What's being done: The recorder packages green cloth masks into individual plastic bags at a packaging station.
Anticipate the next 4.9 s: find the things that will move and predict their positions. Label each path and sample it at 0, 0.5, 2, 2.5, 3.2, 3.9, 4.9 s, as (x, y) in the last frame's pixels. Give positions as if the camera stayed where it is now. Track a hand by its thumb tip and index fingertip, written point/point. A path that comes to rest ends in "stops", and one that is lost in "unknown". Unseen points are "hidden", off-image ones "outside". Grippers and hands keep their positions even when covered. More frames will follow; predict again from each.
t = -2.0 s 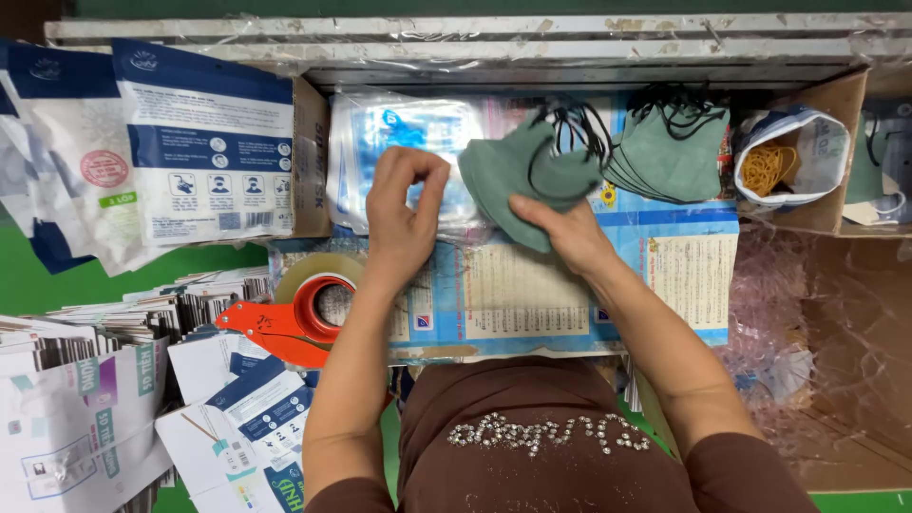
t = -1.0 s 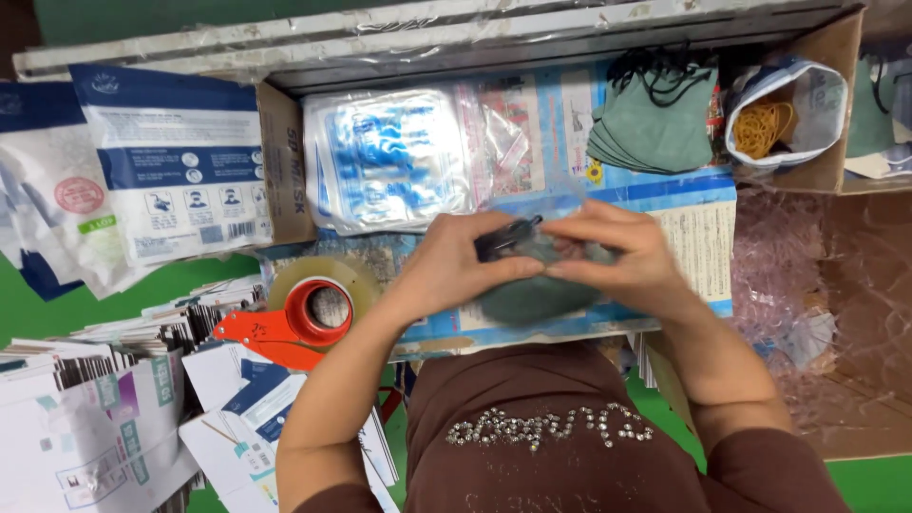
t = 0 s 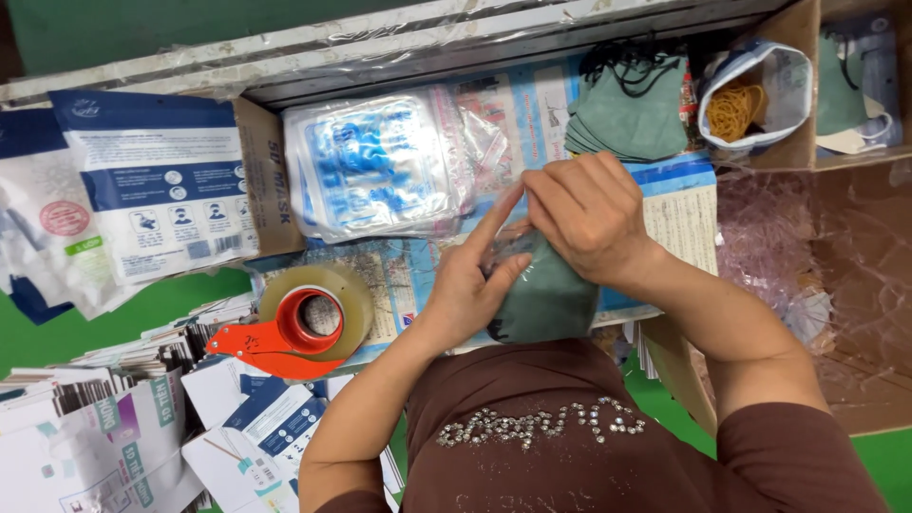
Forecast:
stack of green cloth masks: (542, 292) (548, 282) (261, 24) outside outside hidden hidden
clear plastic bag: (542, 282) (546, 272) (265, 21) outside outside hidden hidden
stack of green cloth masks: hidden hidden hidden outside (538, 249) (532, 273) (500, 136)
left hand: (525, 259)/(513, 186) (532, 247)/(550, 220) (329, 128)/(305, 110) (458, 219)/(460, 208) (540, 277)/(527, 199) (525, 275)/(527, 239) (408, 151)/(391, 134)
right hand: (540, 192)/(537, 171) (768, 290)/(771, 293) (599, 30)/outside outside (549, 271)/(557, 213) (540, 267)/(546, 222) (482, 172)/(485, 143)

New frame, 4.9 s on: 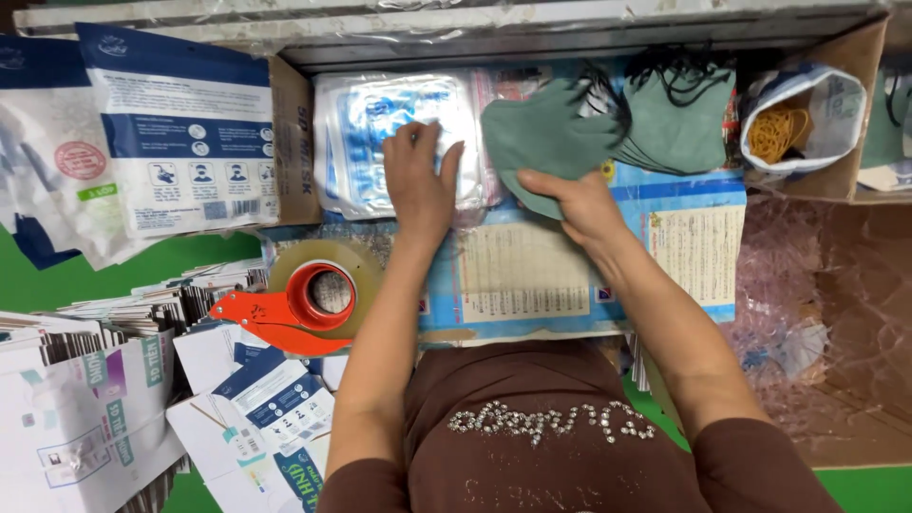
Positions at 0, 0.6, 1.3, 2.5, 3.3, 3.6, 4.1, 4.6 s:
stack of green cloth masks: (550, 143) (522, 141) (556, 238) (550, 247) (582, 275) (587, 292) (578, 317) (562, 278)
clear plastic bag: (402, 143) (400, 147) (468, 230) (563, 241) (587, 258) (589, 275) (587, 306) (573, 268)
left hand: (457, 146)/(442, 127) (442, 128)/(437, 124) (512, 253)/(492, 202) (522, 251)/(525, 239) (541, 274)/(540, 254) (533, 275)/(537, 263) (555, 287)/(550, 204) (522, 244)/(534, 208)
right hand: (528, 178)/(531, 147) (505, 177)/(511, 138) (524, 269)/(517, 236) (602, 226)/(618, 207) (643, 234)/(646, 223) (659, 232)/(665, 221) (568, 227)/(572, 196) outside

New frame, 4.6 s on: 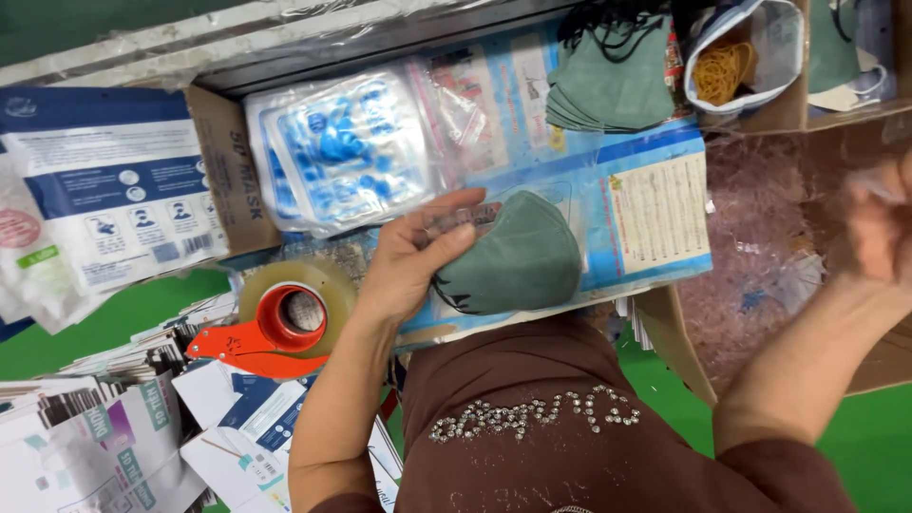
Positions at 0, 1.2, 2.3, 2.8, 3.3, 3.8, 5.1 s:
stack of green cloth masks: (513, 259) (552, 309) outside outside outside outside hidden
clear plastic bag: (513, 249) (548, 306) outside outside outside outside hidden
stack of green cloth masks: hidden hidden outside outside (525, 180) (536, 276) (533, 249)
left hand: (469, 232)/(478, 193) (455, 280)/(470, 277) (559, 206)/(564, 196) (546, 209)/(551, 201) (497, 204)/(482, 155) (373, 199)/(481, 213) (505, 276)/(514, 231)
right hand: outside (619, 251)/(610, 252) outside outside (546, 213)/(548, 128) (578, 287)/(552, 223) (546, 268)/(550, 204)

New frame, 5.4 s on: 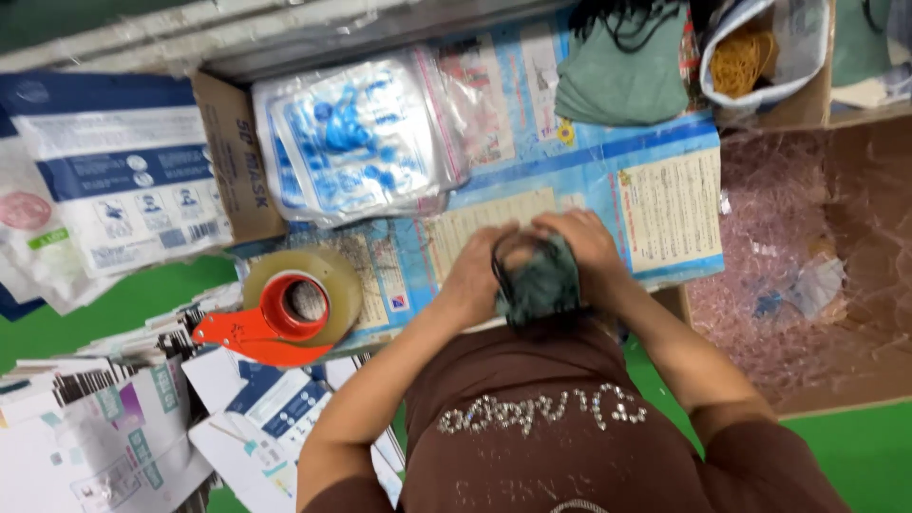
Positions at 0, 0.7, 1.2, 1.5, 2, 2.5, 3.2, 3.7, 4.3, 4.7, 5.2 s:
stack of green cloth masks: (539, 281) (529, 295) (500, 107) (477, 83) (452, 115) (464, 142) (478, 243) (497, 217) (525, 290) (538, 275) (583, 303)
clear plastic bag: hidden hidden (364, 156) (363, 154) (349, 142) (343, 157) (478, 241) (505, 212) (524, 269) (534, 258) (576, 279)
left hand: (517, 275)/(530, 249) (521, 276)/(528, 260) (415, 141)/(384, 120) (419, 155)/(396, 129) (394, 135)/(390, 130) (401, 189)/(399, 182) (500, 281)/(476, 179) (480, 217)/(446, 227) (511, 240)/(499, 161) (506, 240)/(513, 189) (545, 261)/(559, 215)
right hand: (541, 259)/(540, 220) (535, 279)/(516, 213) (490, 142)/(495, 100) (473, 128)/(480, 81) (448, 150)/(455, 128) (457, 174)/(456, 148) (516, 256)/(507, 218) (606, 212)/(609, 210) (513, 178)/(505, 149) (863, 143)/(852, 151) (654, 289)/(653, 233)

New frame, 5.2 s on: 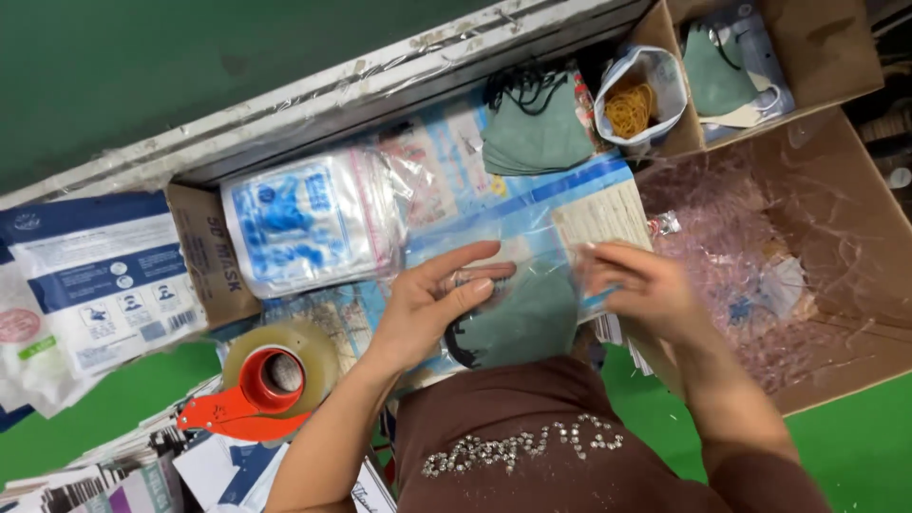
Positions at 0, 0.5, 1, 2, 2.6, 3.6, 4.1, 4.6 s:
stack of green cloth masks: (516, 316) (500, 361) (468, 257) outside hidden hidden hidden hidden
clear plastic bag: (516, 299) (499, 359) (465, 257) outside hidden hidden hidden hidden
stack of green cloth masks: hidden hidden hidden outside outside (640, 245) (492, 292) (521, 317)
left hand: (485, 287)/(495, 246) (429, 321)/(441, 328) (392, 253)/(390, 237) (514, 261)/(517, 252) (511, 261)/(512, 255) (464, 299)/(440, 220) (486, 295)/(483, 261) (489, 317)/(518, 290)
right hand: (603, 302)/(592, 252) (581, 287)/(558, 299) (564, 191)/(561, 169) (506, 204)/(512, 171) outside (556, 268)/(544, 231) (514, 272)/(498, 242) (517, 281)/(493, 252)

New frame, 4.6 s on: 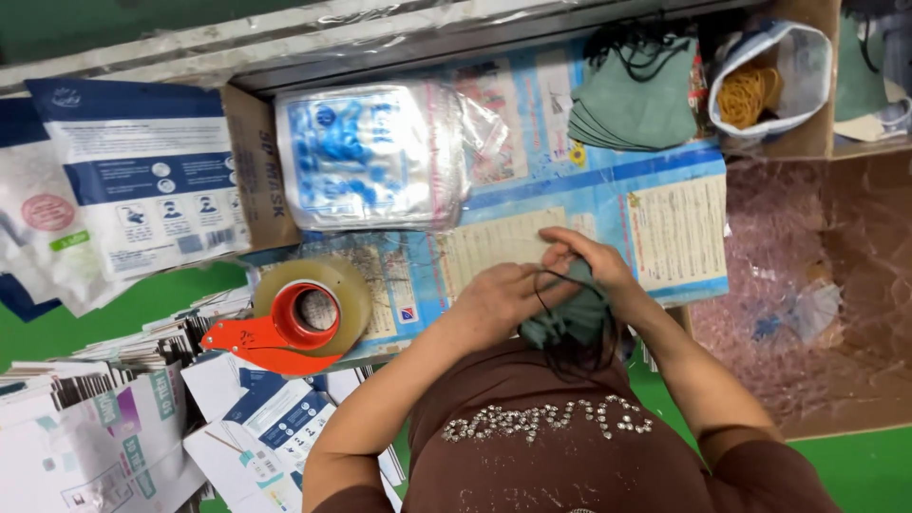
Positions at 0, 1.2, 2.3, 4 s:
stack of green cloth masks: (570, 313) (467, 169) (500, 247) (541, 278)
clear plastic bag: hidden (389, 174) (510, 231) (538, 259)
left hand: (533, 306)/(572, 285) (425, 219)/(425, 205) (480, 239)/(473, 224) (501, 244)/(526, 218)
right hand: (565, 271)/(544, 236) (461, 207)/(453, 187) (530, 231)/(527, 211) (756, 290)/(757, 294)

